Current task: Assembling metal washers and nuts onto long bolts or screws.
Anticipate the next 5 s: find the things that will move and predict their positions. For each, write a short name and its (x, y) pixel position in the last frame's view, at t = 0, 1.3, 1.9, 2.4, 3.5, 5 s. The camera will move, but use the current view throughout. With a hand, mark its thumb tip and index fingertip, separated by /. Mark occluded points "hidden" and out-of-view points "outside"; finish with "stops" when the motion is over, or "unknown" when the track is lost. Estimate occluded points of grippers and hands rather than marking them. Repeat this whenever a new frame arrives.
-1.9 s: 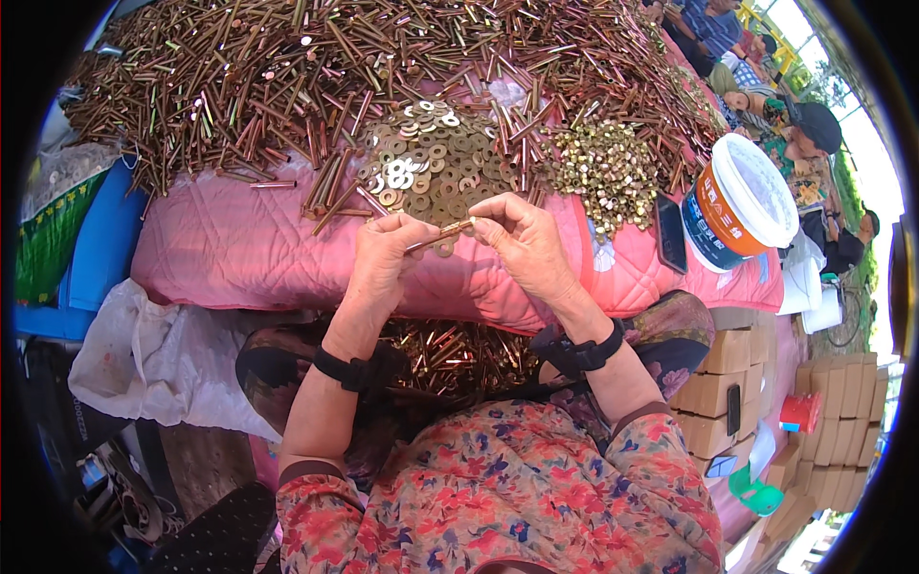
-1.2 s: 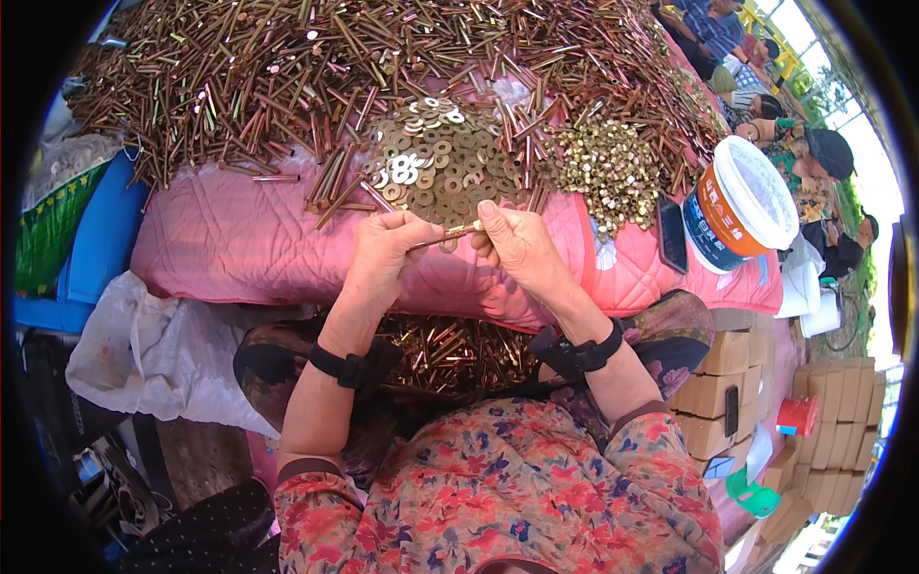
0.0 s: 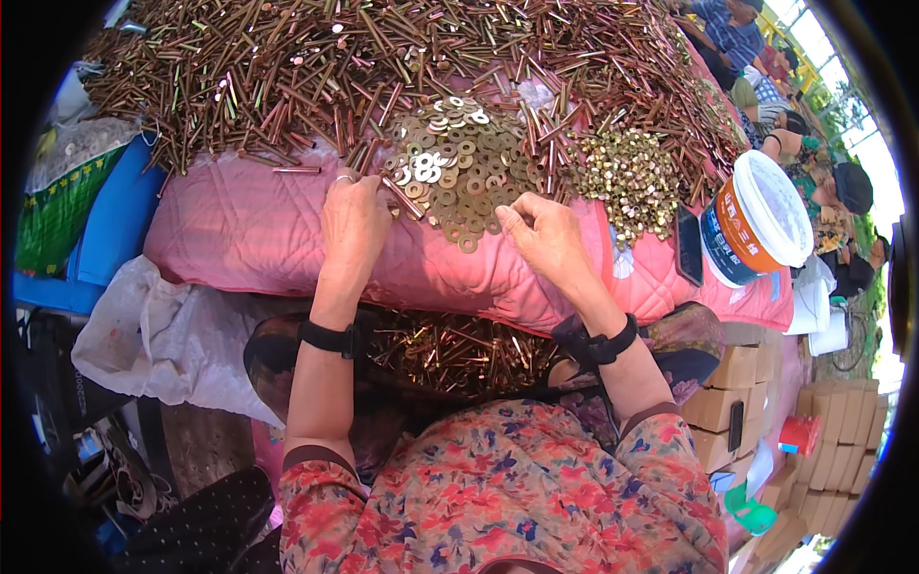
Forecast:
long brass bolt: (359, 179) (340, 222) (372, 198) (379, 197) (375, 196) (408, 208)
left hand: (388, 196)/(384, 191) (333, 227)/(329, 235) (364, 203)/(372, 212) (371, 205)/(378, 216) (368, 204)/(372, 211) (406, 200)/(408, 209)
right hand: (500, 213)/(513, 219) (419, 194)/(422, 189) (419, 218)/(417, 207) (417, 208)/(418, 199) (422, 192)/(423, 175) (446, 226)/(449, 215)

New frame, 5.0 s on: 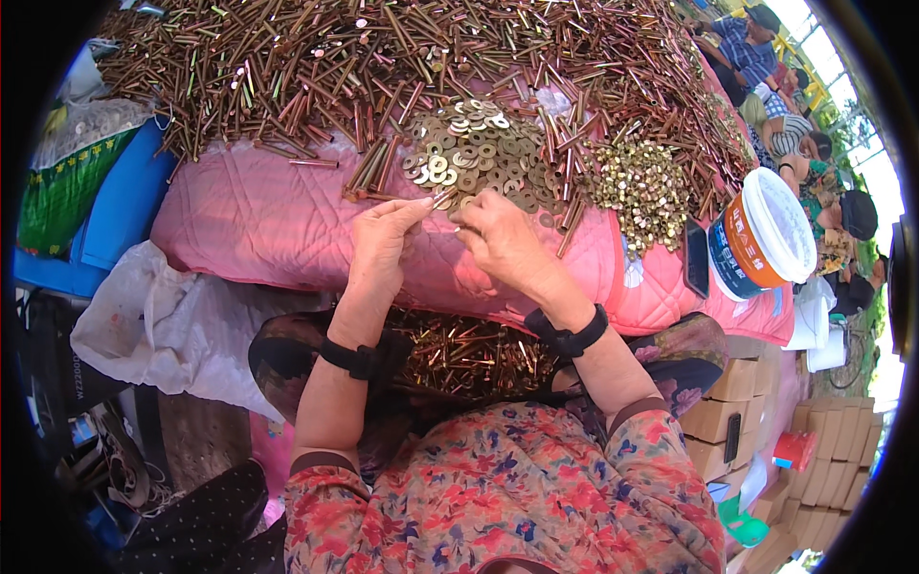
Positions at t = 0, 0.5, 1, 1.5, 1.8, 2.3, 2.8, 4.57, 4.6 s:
long brass bolt: (428, 208) (438, 224) (470, 228) (475, 234) (483, 232) (491, 241) hidden hidden hidden
small brass nut: (459, 227) (493, 203) (508, 214) (511, 227) (513, 229) (518, 238) hidden hidden hidden
long brass bolt: hidden hidden hidden hidden hidden hidden (376, 179) (497, 224) (500, 223)
left hand: (427, 200)/(428, 210) (438, 213)/(436, 223) (469, 218)/(461, 227) (475, 225)/(472, 231) (477, 227)/(477, 230) (485, 239)/(483, 242) (381, 202)/(389, 194) (490, 225)/(487, 228) (493, 226)/(491, 229)
right hand: (464, 228)/(467, 217) (502, 204)/(495, 193) (512, 221)/(509, 210) (515, 230)/(516, 226) (518, 222)/(524, 219) (515, 228)/(523, 245) (505, 213)/(512, 218) (582, 215)/(592, 222) (579, 215)/(586, 221)

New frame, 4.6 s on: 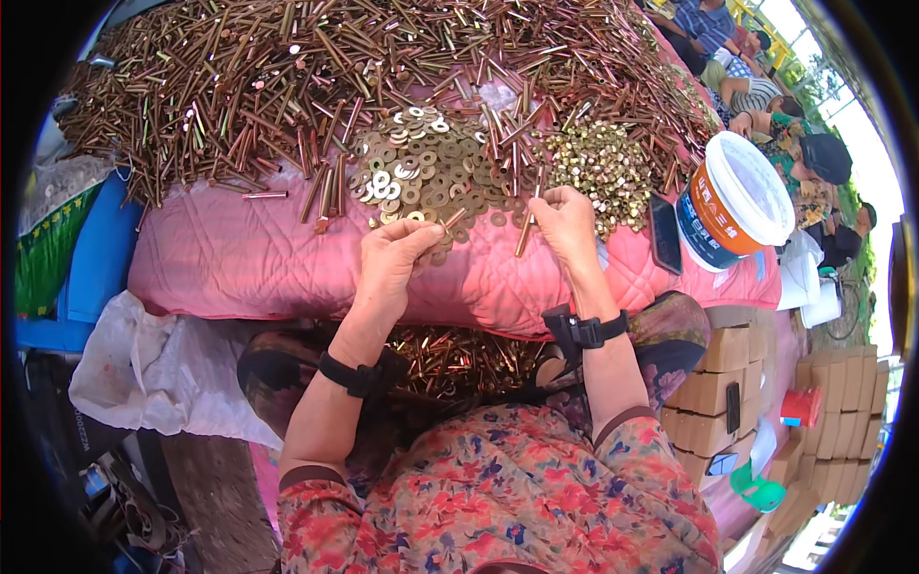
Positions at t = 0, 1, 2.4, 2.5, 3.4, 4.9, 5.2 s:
long brass bolt: (445, 225) (437, 218) (455, 230) (454, 230) (444, 244) (425, 245) (429, 261)
small brass nut: hidden (460, 233) (491, 211) (482, 214) (480, 222) (452, 233) (453, 255)
left hand: (438, 229)/(437, 232) (438, 222)/(447, 215) (443, 228)/(447, 237) (442, 229)/(447, 238) (439, 233)/(442, 242) (418, 242)/(420, 245) (418, 253)/(419, 257)
right hand: (531, 203)/(541, 208) (473, 228)/(473, 224) (500, 213)/(489, 205) (493, 217)/(483, 206) (485, 225)/(481, 212) (443, 249)/(458, 248) (442, 249)/(451, 253)

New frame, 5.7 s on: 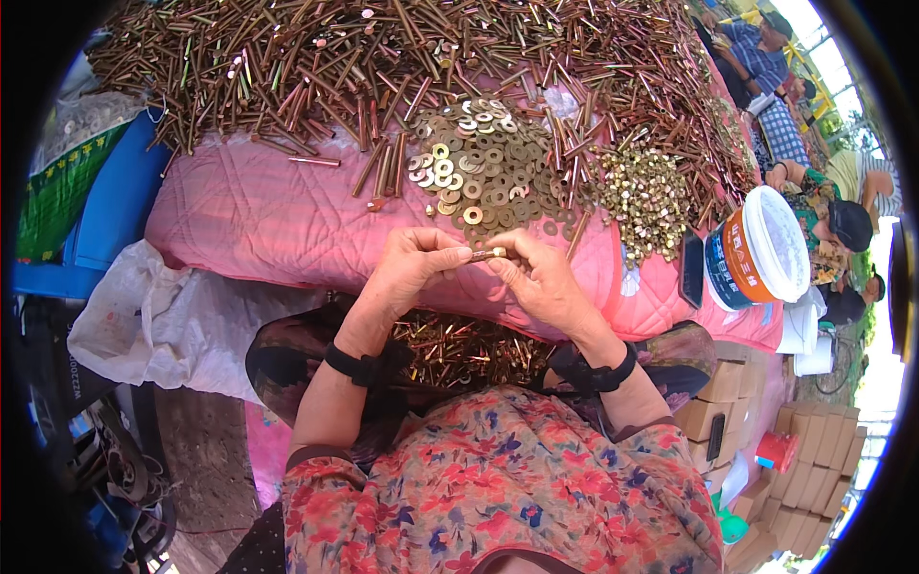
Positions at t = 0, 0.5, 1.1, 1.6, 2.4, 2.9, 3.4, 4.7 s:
long brass bolt: (474, 255) (462, 326) hidden hidden hidden hidden hidden hidden
small brass nut: (500, 253) (491, 343) hidden hidden hidden hidden hidden hidden
long brass bolt: (392, 169) (392, 169) (380, 171) (445, 216) (451, 226) (484, 218) (483, 214) (415, 196)
copper-colored metal sleeve: hidden hidden hidden hidden hidden (570, 180) (538, 211) (424, 189)
left hand: (465, 252)/(465, 254) (460, 272)/(450, 277) (373, 183)/(360, 190) (430, 227)/(436, 229) (436, 229)/(449, 231) (467, 226)/(469, 233) (464, 218)/(468, 224) (406, 197)/(404, 202)
right hand: (493, 256)/(498, 257) (483, 256)/(494, 271) (478, 212)/(483, 211) (483, 192)/(475, 194) (477, 225)/(478, 207) (568, 194)/(577, 198) (572, 225)/(570, 212) (440, 207)/(444, 203)

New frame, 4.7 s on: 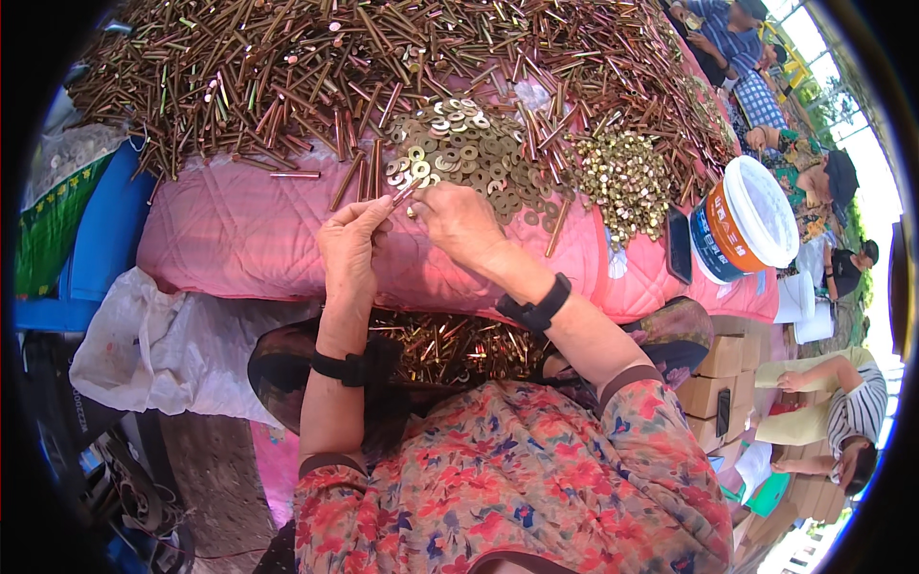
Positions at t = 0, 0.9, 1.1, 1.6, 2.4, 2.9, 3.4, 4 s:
long brass bolt: (398, 199) (457, 219) (461, 222) (468, 231) (478, 332) hidden hidden hidden
copper-colored metal sleeve: (406, 192) (466, 216) (470, 221) (473, 229) (482, 335) hidden hidden hidden
small brass nut: (411, 212) (490, 208) (492, 217) (495, 227) hidden hidden hidden hidden
long brass bolt: (360, 187) (360, 187) (360, 187) (360, 187) (360, 187) (369, 194) (491, 232) (486, 234)
brass metal sleeve: (557, 228) (557, 228) (557, 228) (557, 228) (555, 243) (537, 234) (514, 222) (505, 219)
left hand: (389, 201)/(387, 206) (445, 217)/(438, 224) (449, 223)/(443, 227) (453, 228)/(449, 231) (412, 209)/(400, 206) (365, 200)/(372, 197) (484, 223)/(487, 228) (478, 223)/(477, 235)
right hand: (423, 208)/(427, 204) (492, 212)/(487, 199) (493, 214)/(491, 214) (492, 209)/(496, 224) (547, 210)/(554, 224) (536, 224)/(540, 214) (520, 221)/(523, 216) (518, 221)/(524, 216)

